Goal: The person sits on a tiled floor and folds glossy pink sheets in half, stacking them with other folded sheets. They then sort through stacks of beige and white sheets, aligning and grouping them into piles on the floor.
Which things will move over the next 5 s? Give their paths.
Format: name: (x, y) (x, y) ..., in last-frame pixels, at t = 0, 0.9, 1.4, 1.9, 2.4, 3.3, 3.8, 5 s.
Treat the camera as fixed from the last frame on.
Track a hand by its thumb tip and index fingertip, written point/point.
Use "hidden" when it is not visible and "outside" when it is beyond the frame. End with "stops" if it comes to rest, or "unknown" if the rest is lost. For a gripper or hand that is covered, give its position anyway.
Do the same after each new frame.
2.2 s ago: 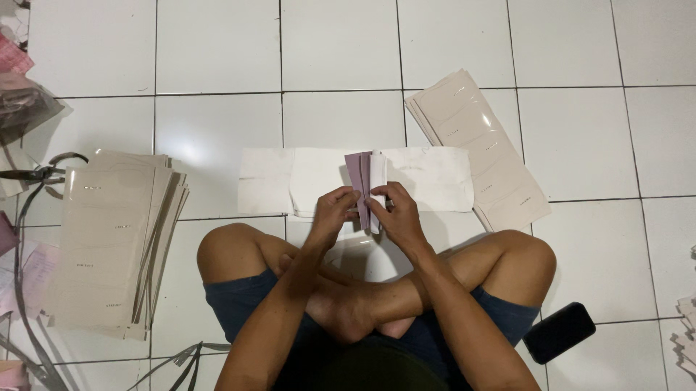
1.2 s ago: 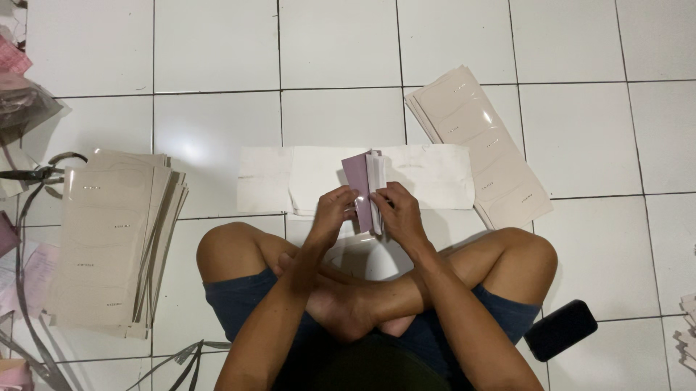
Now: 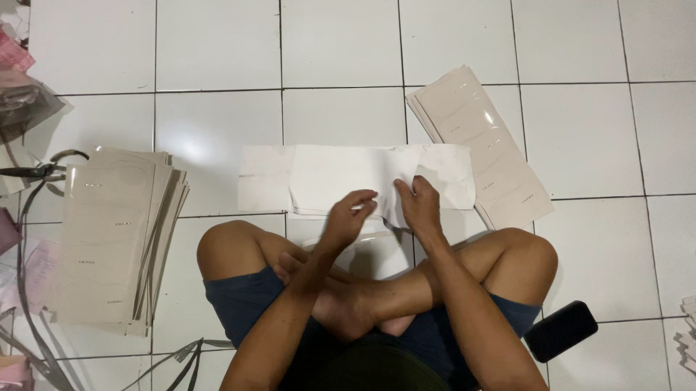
bundle of glossy purple sheets with white backs: (359, 180) (346, 137) (356, 176) (358, 177) (337, 181) (310, 202) (382, 198) (509, 225)
thick stack of wide beige sheets with white backs: (115, 239) (115, 239) (115, 239) (115, 239) (115, 239) (115, 239) (138, 226) (141, 201)
left hand: (370, 204)/(373, 195) (266, 167)/(276, 156) (278, 182)/(250, 172) (277, 181)/(268, 183) (282, 166)/(267, 170) (255, 239)/(262, 227) (113, 279)/(134, 281) (140, 247)/(139, 241)
right hand: (397, 182)/(404, 192) (403, 143)/(410, 96) (424, 180)/(447, 158) (440, 172)/(447, 171) (382, 184)/(399, 177) (354, 183)/(356, 165) (418, 189)/(415, 179) (554, 233)/(549, 217)

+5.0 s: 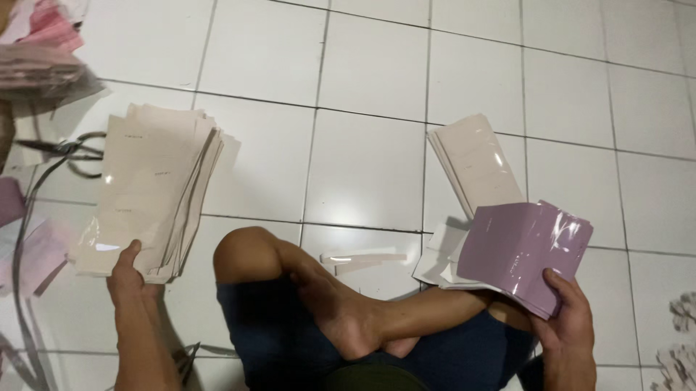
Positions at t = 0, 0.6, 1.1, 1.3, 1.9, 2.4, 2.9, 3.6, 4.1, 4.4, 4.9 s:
bundle of glossy purple sheets with white backs: (515, 258) (591, 283) (629, 247) (663, 190) (575, 218) stops
thick stack of wide beige sheets with white backs: (154, 193) (330, 158) (356, 175) (367, 175) (367, 175) (367, 175) (367, 175) (367, 175) (367, 175) (367, 175) (353, 193)
thin stack of narrow beige sheets with white backs: (481, 174) (481, 174) (481, 174) (481, 174) (481, 174) (475, 189) (505, 190) (573, 174) (430, 94) (406, 108) (400, 106)
left hand: (140, 240)/(137, 235) (279, 171)/(273, 158) (296, 182)/(261, 149) (313, 211)/(298, 181) (303, 214)/(298, 199) (309, 217)/(306, 203) (339, 223)/(334, 207) (524, 155)/(543, 144) (384, 80)/(381, 75) (349, 95)/(331, 64) (316, 189)/(326, 167)
right hand: (553, 272)/(547, 257) (638, 321)/(627, 306) (662, 279)/(646, 258) (682, 215)/(665, 194) (507, 246)/(522, 238) (479, 236)/(502, 218) (509, 214)/(513, 205) (616, 170)/(576, 165) (461, 219)/(455, 213) (398, 206)/(410, 171) (383, 199)/(380, 172)

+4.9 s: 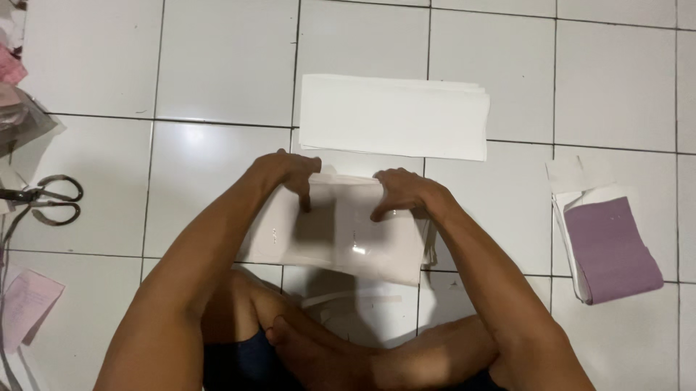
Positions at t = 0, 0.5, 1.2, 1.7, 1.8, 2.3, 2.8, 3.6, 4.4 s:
thick stack of wide beige sheets with white backs: (337, 226) (337, 282) (384, 227) (380, 239) (379, 241) (384, 239) (378, 242) (373, 257) (378, 265)
left hand: (304, 210)/(317, 179) (298, 247)/(310, 230) (319, 223)/(339, 210) (342, 259)/(327, 221) (333, 232)/(304, 201) (332, 236)/(303, 197) (324, 229)/(293, 198) (319, 240)/(287, 217) (326, 248)/(329, 241)
right hand: (375, 225)/(376, 185) (383, 281)/(381, 247) (453, 262)/(455, 219) (421, 263)/(447, 235) (431, 246)/(456, 232) (433, 261)/(444, 253) (423, 241)/(461, 236) (427, 253)/(464, 235) (441, 247)/(467, 228)

